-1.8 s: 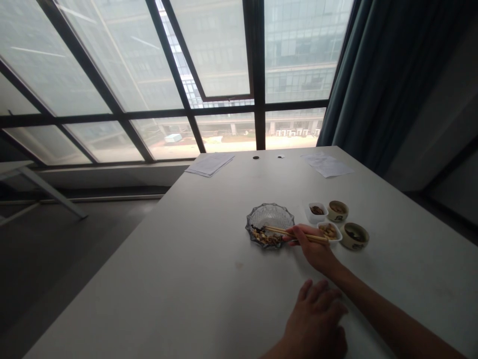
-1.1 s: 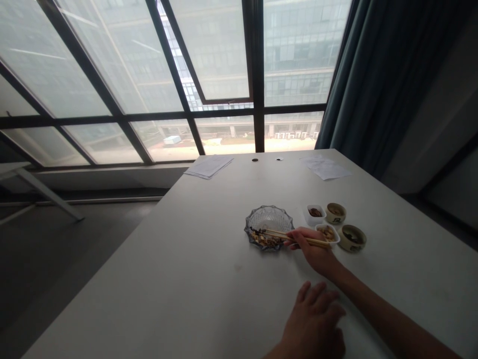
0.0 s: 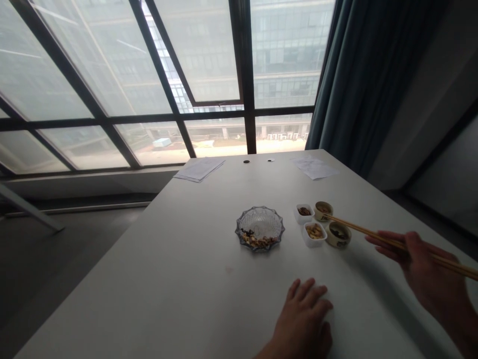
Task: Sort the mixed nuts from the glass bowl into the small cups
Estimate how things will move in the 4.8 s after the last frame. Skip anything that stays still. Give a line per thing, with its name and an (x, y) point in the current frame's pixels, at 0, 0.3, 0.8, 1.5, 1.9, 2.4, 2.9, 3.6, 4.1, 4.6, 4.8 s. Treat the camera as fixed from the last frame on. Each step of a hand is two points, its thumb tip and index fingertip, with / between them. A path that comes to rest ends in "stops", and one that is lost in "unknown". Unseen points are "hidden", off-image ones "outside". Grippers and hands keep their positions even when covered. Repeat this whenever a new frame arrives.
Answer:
pair of wooden chopsticks: (396, 244) (407, 260) (424, 266) (288, 233) (282, 234) (283, 234) (283, 233) (283, 233) (285, 235) (285, 234) (288, 231)
right hand: (400, 232)/(381, 235) (412, 247)/(394, 250) (433, 254)/(410, 256) (286, 224)/(280, 232) (279, 224)/(274, 231) (281, 224)/(276, 231) (278, 224)/(274, 230) (279, 222)/(275, 230) (282, 227)/(277, 232) (281, 224)/(277, 232) (289, 219)/(283, 229)

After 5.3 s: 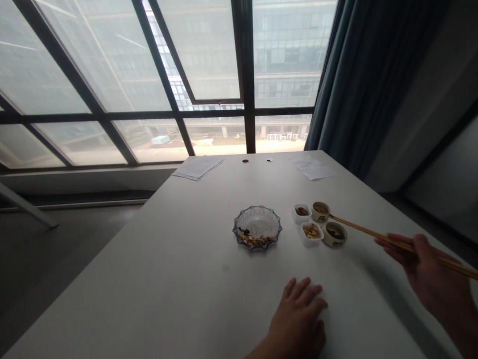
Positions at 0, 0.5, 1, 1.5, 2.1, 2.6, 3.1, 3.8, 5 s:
pair of wooden chopsticks: (402, 246) (401, 258) (401, 261) (411, 266) (299, 235) (277, 233) (286, 224) (407, 264) (304, 243)
right hand: (410, 233)/(390, 238) (405, 248)/(388, 249) (405, 251)/(388, 251) (413, 255)/(396, 254) (297, 225)/(289, 232) (274, 223)/(269, 232) (292, 209)/(285, 221) (411, 250)/(394, 255) (305, 232)/(295, 239)

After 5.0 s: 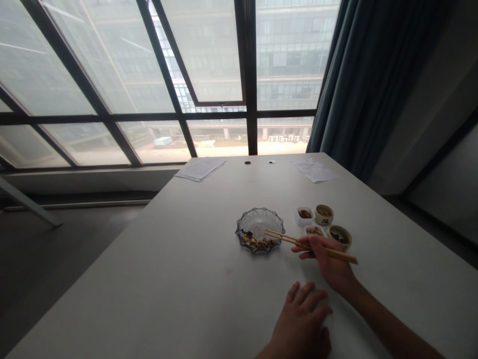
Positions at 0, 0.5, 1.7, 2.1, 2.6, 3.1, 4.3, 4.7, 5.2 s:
pair of wooden chopsticks: (309, 246) (282, 238) (406, 253) (420, 270) (428, 271) (302, 239) (278, 232) stops
right hand: (309, 235)/(300, 242) (280, 231)/(274, 237) (408, 240)/(389, 243) (419, 255)/(403, 258) (431, 258)/(407, 259) (300, 229)/(290, 236) (274, 223)/(271, 230) stops

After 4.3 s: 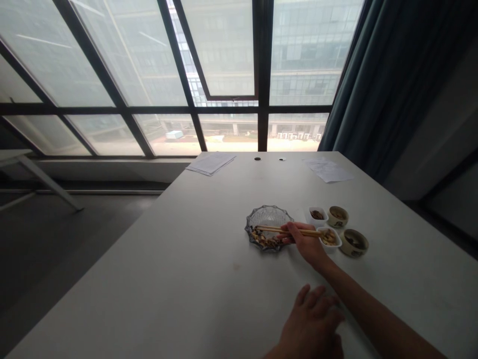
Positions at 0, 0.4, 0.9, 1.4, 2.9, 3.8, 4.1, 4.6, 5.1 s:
pair of wooden chopsticks: (290, 231) (288, 230) (288, 232) (290, 231) (476, 306) (290, 230) (290, 229) (304, 226) (441, 269)
small dark nut: hidden hidden hidden hidden hidden hidden hidden (262, 216) (353, 224)
left hand: (346, 342)/(346, 323) (346, 345)/(348, 322) (346, 343)/(347, 322) (346, 343)/(348, 322) (336, 338)/(346, 322) (345, 343)/(346, 323) stops
right hand: (286, 221)/(282, 228) (285, 221)/(281, 229) (285, 223)/(280, 230) (288, 221)/(282, 230) (476, 289)/(444, 282) (286, 220)/(281, 228) (285, 219)/(281, 227) (306, 214)/(298, 221) (446, 256)/(425, 257)

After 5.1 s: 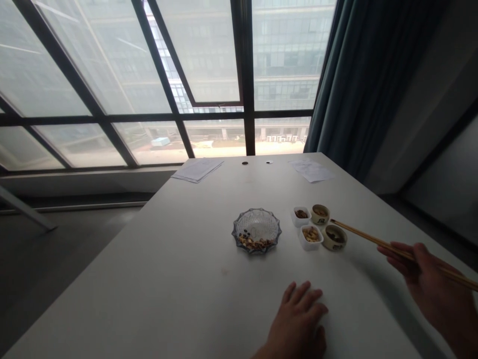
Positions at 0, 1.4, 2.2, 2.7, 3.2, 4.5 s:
pair of wooden chopsticks: (405, 254) (414, 292) (414, 283) (312, 244) (271, 232) (408, 270)
right hand: (408, 242)/(393, 246) (394, 287)/(384, 276) (416, 272)/(395, 266) (310, 234)/(298, 239) (266, 224)/(263, 231) (405, 256)/(389, 256)

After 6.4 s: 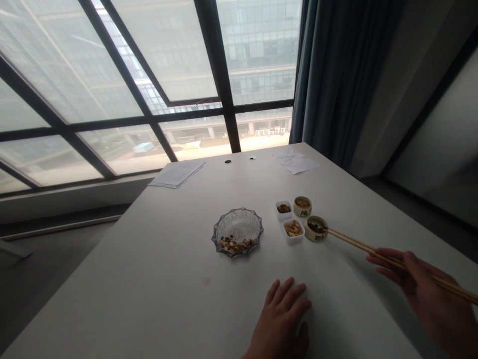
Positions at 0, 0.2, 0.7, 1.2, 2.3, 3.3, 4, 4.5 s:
pair of wooden chopsticks: (400, 263) (396, 263) (398, 265) (302, 244) (255, 240) (368, 238) (374, 255) (381, 258)
left hand: (304, 328)/(313, 309) (304, 328)/(313, 309) (307, 330)/(314, 310) (312, 331)/(313, 310) (313, 330)/(314, 311) (312, 331)/(313, 310) stops
right hand: (399, 251)/(382, 252) (394, 249)/(377, 251) (397, 252)/(377, 251) (301, 234)/(289, 238) (249, 233)/(247, 239) (365, 224)/(351, 228) (375, 244)/(361, 244) (381, 247)/(363, 246)

